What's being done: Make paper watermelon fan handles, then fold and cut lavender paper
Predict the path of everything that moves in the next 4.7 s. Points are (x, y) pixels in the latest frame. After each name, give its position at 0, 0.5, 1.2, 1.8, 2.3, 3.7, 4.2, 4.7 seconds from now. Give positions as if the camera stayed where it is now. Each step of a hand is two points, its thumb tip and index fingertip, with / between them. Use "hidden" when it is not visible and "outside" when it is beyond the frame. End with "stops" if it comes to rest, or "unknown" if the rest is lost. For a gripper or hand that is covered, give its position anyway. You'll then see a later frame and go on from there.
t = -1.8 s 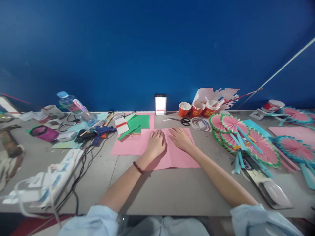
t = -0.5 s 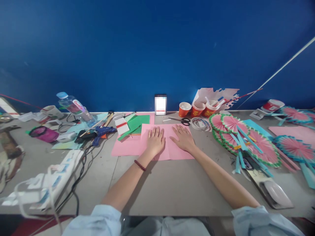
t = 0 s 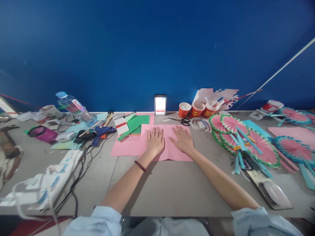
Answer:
pink paper half-sheet: (155, 141) (154, 140) (154, 138) (153, 138) (154, 134) stops
pink paper half-sheet: (180, 142) (181, 140) (180, 139) (180, 140) (180, 135) stops

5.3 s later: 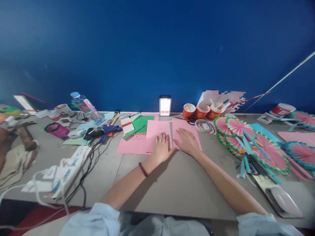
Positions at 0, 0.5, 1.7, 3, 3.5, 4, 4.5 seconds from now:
pink paper half-sheet: (158, 136) (158, 166) hidden (138, 123) stops
small white strip: (170, 120) (170, 120) (172, 136) (164, 148) (162, 149) (162, 129) (161, 129)
left hand: (175, 146)/(168, 134) (178, 212)/(175, 176) unknown
right hand: (175, 138)/(177, 130) (175, 138)/(176, 130) (173, 137)/(169, 136) (163, 149)/(161, 150) (163, 147)/(165, 151) (164, 132)/(163, 137) (164, 133)/(163, 134)

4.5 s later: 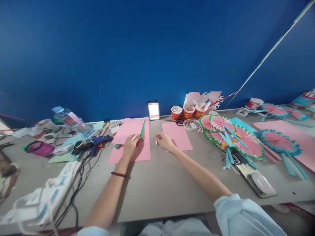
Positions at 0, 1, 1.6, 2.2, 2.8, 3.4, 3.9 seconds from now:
right hand: (156, 138)/(155, 139) (156, 141)/(153, 139) (147, 144)/(141, 140) (145, 142)/(142, 136) (146, 141)/(143, 135) (144, 144)/(142, 138) (144, 143)/(142, 136)

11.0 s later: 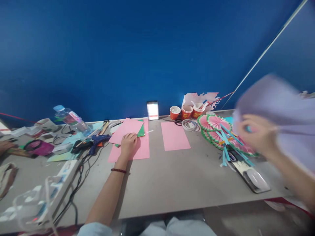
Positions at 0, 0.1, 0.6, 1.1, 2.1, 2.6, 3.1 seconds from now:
smooth lavender paper sheet: (271, 105) (215, 120) (158, 158) (168, 154) (171, 166) (169, 168) (171, 172)
wrinkled lavender paper sheet: (301, 144) (270, 143) (240, 150) stops
left hand: (136, 138)/(138, 138) (136, 138)/(139, 138) (140, 140)/(142, 137) (148, 142)/(150, 139) (154, 149)/(158, 142) stops
right hand: (236, 129)/(229, 131) (204, 149)/(202, 154) (178, 174)/(176, 174) (183, 158)/(187, 143) (184, 135)/(182, 131) (185, 136)/(184, 138) (181, 140)/(180, 135)

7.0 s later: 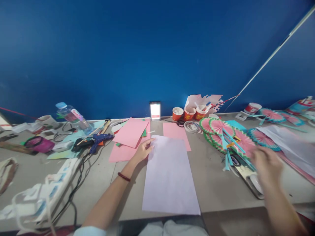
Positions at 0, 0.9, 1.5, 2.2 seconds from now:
smooth lavender paper sheet: (170, 172) (171, 177) (173, 181) (192, 179)
left hand: (154, 147)/(156, 139) (152, 142)/(152, 142) (152, 142)/(151, 143) (159, 146)/(162, 145)
right hand: (238, 145)/(235, 141) (185, 141)/(182, 144) (185, 142)/(182, 143) (192, 140)/(189, 140)

